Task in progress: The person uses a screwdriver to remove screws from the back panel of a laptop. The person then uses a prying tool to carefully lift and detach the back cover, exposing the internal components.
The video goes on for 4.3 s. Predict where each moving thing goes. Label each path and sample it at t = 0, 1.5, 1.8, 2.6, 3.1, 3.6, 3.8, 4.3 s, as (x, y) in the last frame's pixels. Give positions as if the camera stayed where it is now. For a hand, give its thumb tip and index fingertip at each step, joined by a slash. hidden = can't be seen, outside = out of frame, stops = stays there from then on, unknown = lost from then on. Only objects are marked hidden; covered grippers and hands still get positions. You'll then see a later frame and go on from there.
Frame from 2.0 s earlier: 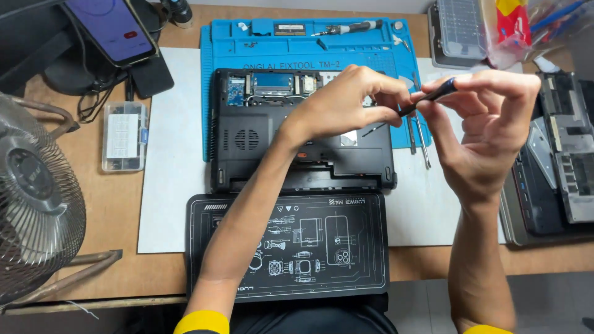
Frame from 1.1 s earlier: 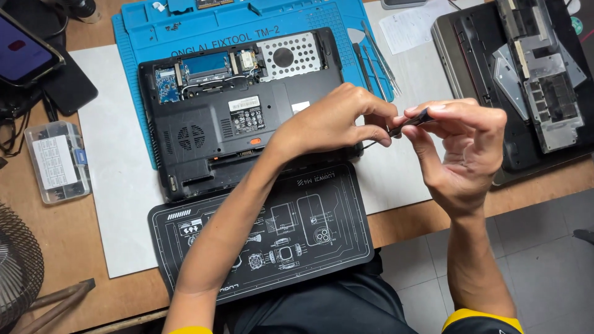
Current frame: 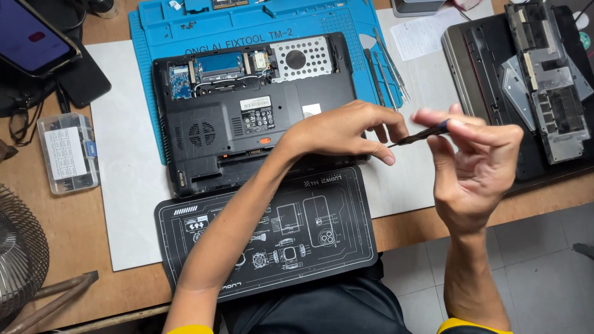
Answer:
black precision screwdriver with blue cap: (420, 135) (405, 142) (401, 130) (155, 1) (114, 4) (106, 9) (107, 10) (93, 16)
left hand: (394, 165)/(402, 147) (311, 80)/(320, 58) (310, 91)/(319, 62) (160, 15)/(166, 0) (133, 22)/(137, 13) (128, 29)/(137, 32) (125, 33)/(137, 34) (123, 43)/(126, 46)
right hand: (435, 136)/(459, 134) (431, 136)/(455, 136) (406, 130)/(443, 115) outside outside (94, 13)/outside (97, 14)/(100, 2) (73, 20)/(69, 4)

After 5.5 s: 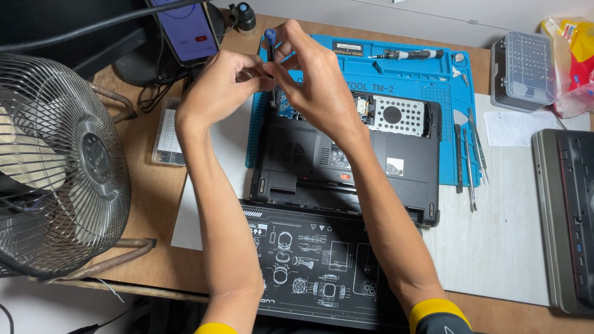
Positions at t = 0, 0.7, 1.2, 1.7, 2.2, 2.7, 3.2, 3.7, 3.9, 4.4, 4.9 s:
black precision screwdriver with blue cap: (271, 58) (280, 45) (280, 46) (281, 45) (281, 45) (280, 46) (278, 46) (278, 46) (279, 46) (281, 45) (284, 44)
left hand: (275, 82)/(282, 82) (281, 59)/(287, 59) (278, 61)/(288, 63) (279, 61)/(287, 61) (279, 60)/(287, 62) (280, 60)/(286, 62) (279, 60)/(287, 62) (278, 60)/(285, 62) (278, 60)/(285, 61) (278, 61)/(286, 61) (283, 63)/(287, 64)
right hand: (268, 64)/(274, 53) (279, 43)/(281, 38) (280, 46)/(283, 43) (279, 45)/(281, 40) (279, 45)/(280, 39) (279, 47)/(285, 46) (280, 47)/(283, 47) (277, 46)/(282, 45) (278, 46)/(280, 42) (278, 44)/(279, 36) (281, 45)/(293, 44)

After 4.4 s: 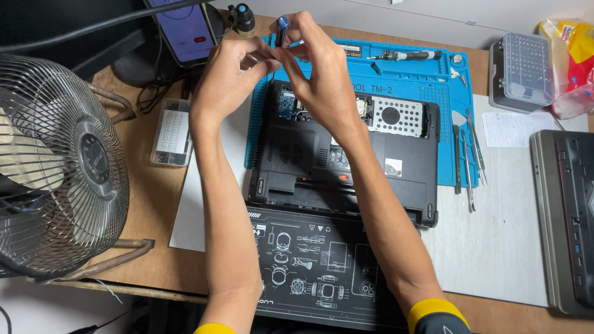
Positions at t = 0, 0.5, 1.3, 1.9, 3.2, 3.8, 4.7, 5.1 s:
black precision screwdriver with blue cap: (278, 45) (282, 44) (300, 59) (432, 93) (478, 122) (494, 114) (519, 104) (466, 78)
left hand: (276, 62)/(284, 62) (281, 63)/(285, 65) (302, 77)/(298, 76) (427, 114)/(410, 106) (473, 133)/(467, 127) (481, 123)/(480, 120) (430, 99)/(440, 94) (358, 59)/(368, 47)
right hand: (275, 45)/(276, 37) (278, 45)/(290, 44) (293, 43)/(312, 47) (445, 74)/(460, 79) (495, 112)/(508, 102) (513, 98)/(519, 98) (540, 86)/(541, 83) (498, 67)/(514, 49)

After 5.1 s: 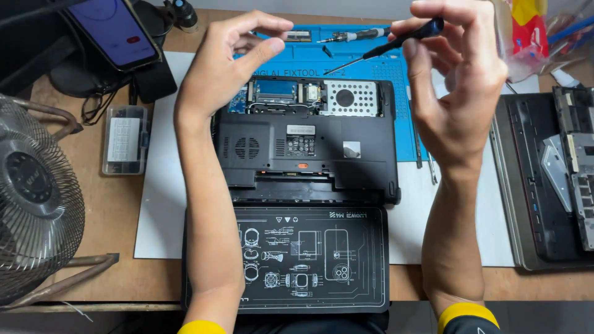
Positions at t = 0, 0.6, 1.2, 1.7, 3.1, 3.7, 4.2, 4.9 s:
black precision screwdriver with blue cap: (382, 49) (321, 30) (325, 33) (331, 37) (330, 32) (333, 36) (327, 36) (328, 38)
left hand: (284, 41)/(294, 28) (332, 41)/(335, 35) (334, 45)/(334, 42) (337, 50)/(339, 41) (331, 50)/(337, 29) (330, 54)/(338, 33) (336, 47)/(335, 45) (345, 52)/(326, 50)
right hand: (412, 34)/(420, 13) (323, 5)/outside (326, 9)/outside (333, 14)/outside (323, 0)/outside (333, 7)/outside (312, 8)/(341, 9) (318, 4)/(328, 15)

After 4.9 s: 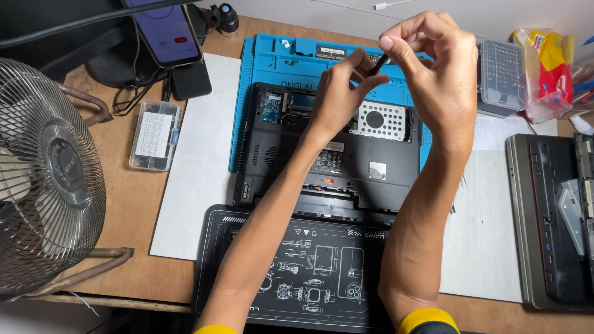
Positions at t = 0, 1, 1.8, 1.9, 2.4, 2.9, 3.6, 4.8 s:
black precision screwdriver with blue cap: (379, 64) (377, 67) (378, 68) (376, 70) (374, 71) (369, 72) (391, 41) (259, 70)
left hand: (391, 78)/(370, 73) (391, 78)/(368, 74) (384, 78)/(386, 55) (390, 82)/(371, 75) (387, 82)/(367, 75) (386, 88)/(362, 76) (339, 92)/(339, 90) (255, 83)/(258, 78)
right hand: (381, 34)/(387, 44) (378, 42)/(383, 49) (368, 65)/(375, 58) (367, 64)/(373, 63) (365, 62)/(368, 61) (366, 64)/(365, 64) (419, 12)/outside (257, 58)/(269, 33)

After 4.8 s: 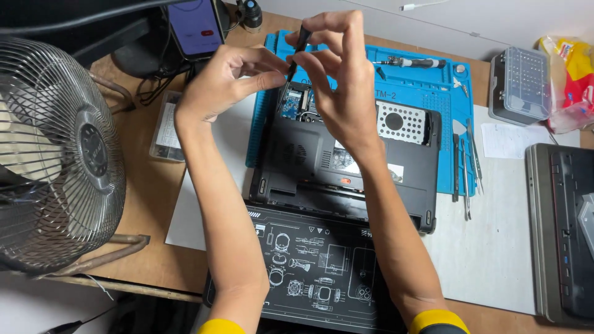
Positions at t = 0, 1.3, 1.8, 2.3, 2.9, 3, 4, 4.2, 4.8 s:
black precision screwdriver with blue cap: (293, 66) (284, 67) (285, 66) (283, 65) (283, 65) (285, 66) (287, 43) (289, 37) (327, 45)
left hand: (285, 79)/(289, 73) (290, 82)/(277, 72) (291, 84)/(281, 71) (289, 79)/(282, 67) (291, 86)/(290, 77) (291, 86)/(290, 78) (298, 58)/(293, 54) (299, 46)/(300, 40) (332, 54)/(338, 47)
right hand: (296, 53)/(312, 29) (271, 66)/(288, 54) (280, 61)/(287, 47) (285, 60)/(285, 40) (287, 60)/(282, 37) (288, 62)/(288, 45) (303, 49)/(297, 9) (307, 47)/(301, 9) (339, 35)/(345, 11)

